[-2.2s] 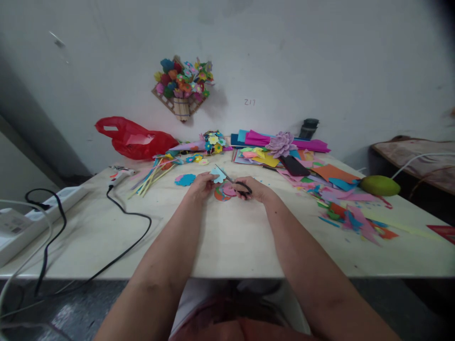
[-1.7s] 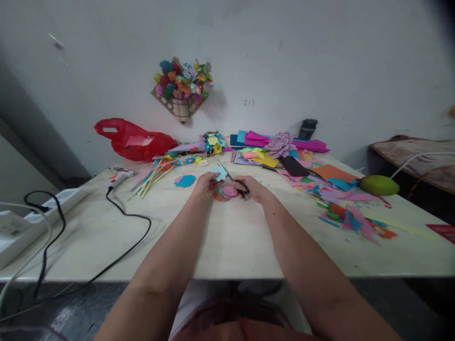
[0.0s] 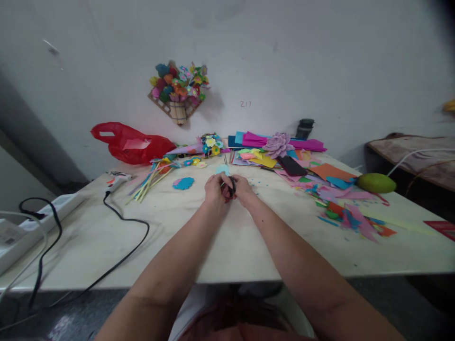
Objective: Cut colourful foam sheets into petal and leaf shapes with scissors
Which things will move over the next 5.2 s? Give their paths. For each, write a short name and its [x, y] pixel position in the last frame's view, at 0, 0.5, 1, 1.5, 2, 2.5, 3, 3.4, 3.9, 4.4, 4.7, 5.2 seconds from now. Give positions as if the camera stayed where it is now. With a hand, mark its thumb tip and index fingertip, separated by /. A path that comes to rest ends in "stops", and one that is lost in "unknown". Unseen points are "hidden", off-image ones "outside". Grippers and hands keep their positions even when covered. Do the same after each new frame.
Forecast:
black-handled scissors: [230, 176] [230, 176] [228, 176] [228, 177] [233, 175] [240, 173] [238, 173] [238, 174] [231, 178] [229, 182] stops
light blue foam flower: [224, 170] [223, 171] [221, 171] [219, 172] [219, 175] [226, 181] [226, 180] [224, 178] [215, 172] stops
left hand: [226, 174]/[223, 179] [225, 175]/[219, 180] [222, 175]/[216, 178] [219, 173]/[211, 177] [218, 175]/[211, 179] [228, 184]/[224, 184] [228, 183]/[223, 183] [224, 179]/[219, 179] [216, 173]/[211, 173] stops
right hand: [222, 177]/[226, 182] [221, 178]/[226, 183] [219, 179]/[226, 183] [219, 179]/[226, 184] [224, 175]/[229, 180] [230, 177]/[234, 172] [231, 180]/[234, 174] [229, 179]/[233, 174] [226, 181]/[229, 188] [224, 183]/[229, 191] stops

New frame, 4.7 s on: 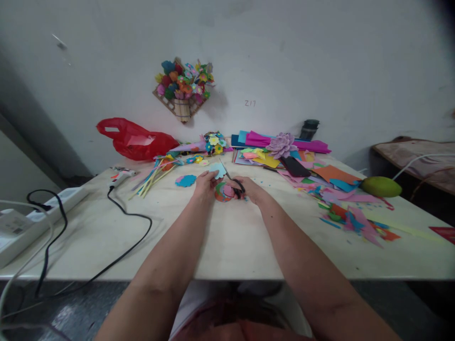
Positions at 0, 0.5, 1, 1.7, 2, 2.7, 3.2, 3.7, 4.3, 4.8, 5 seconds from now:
light blue foam flower: [218, 170] [218, 170] [217, 169] [216, 170] [216, 170] [216, 171] [217, 170] [220, 172] [225, 172] stops
left hand: [219, 171]/[214, 172] [219, 172]/[214, 172] [218, 171]/[214, 171] [217, 172]/[215, 170] [217, 172]/[214, 171] [218, 172]/[215, 171] [217, 173]/[215, 170] [219, 173]/[216, 172] [223, 173]/[218, 174] [226, 173]/[222, 176] [226, 173]/[223, 176]

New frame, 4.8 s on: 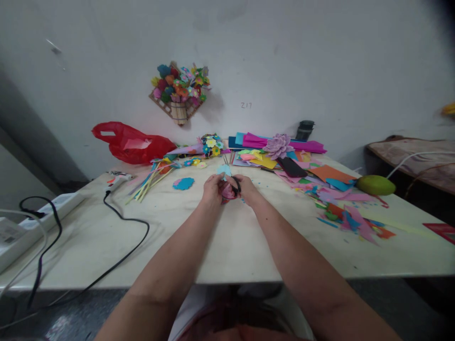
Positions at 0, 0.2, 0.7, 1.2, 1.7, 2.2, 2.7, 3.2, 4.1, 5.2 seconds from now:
black-handled scissors: [232, 176] [232, 176] [230, 176] [229, 179] [229, 179] [236, 176] [237, 183] [237, 191] stops
light blue foam flower: [225, 171] [225, 171] [223, 171] [221, 173] [220, 174] [222, 175] [225, 176] [229, 178] [251, 172] [260, 186]
right hand: [225, 177]/[229, 183] [224, 177]/[229, 183] [222, 179]/[228, 184] [220, 181]/[227, 185] [220, 184]/[226, 185] [228, 175]/[232, 182] [234, 189]/[239, 187] [238, 174]/[236, 183] [256, 171]/[254, 174] [233, 178]/[234, 184]

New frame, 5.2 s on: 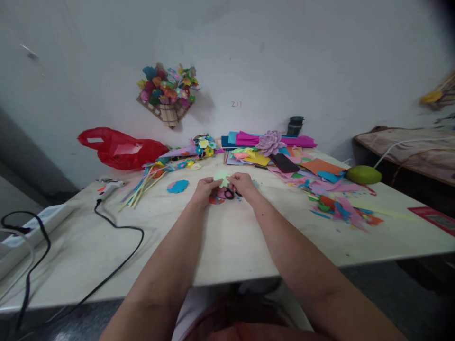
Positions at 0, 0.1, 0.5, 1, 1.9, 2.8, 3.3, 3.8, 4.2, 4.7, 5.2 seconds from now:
black-handled scissors: [230, 191] [230, 191] [230, 189] [230, 183] [225, 179] stops
light green foam flower: [222, 180] [221, 178] [214, 173] [212, 173] [209, 172] stops
left hand: [224, 180]/[220, 183] [222, 178]/[217, 182] [218, 175]/[215, 177] [215, 173]/[214, 174] [212, 173]/[210, 172] stops
right hand: [227, 177]/[229, 183] [230, 179]/[230, 182] [230, 192]/[233, 186] [234, 188]/[233, 181] [222, 182]/[225, 186] [218, 183]/[223, 189] stops

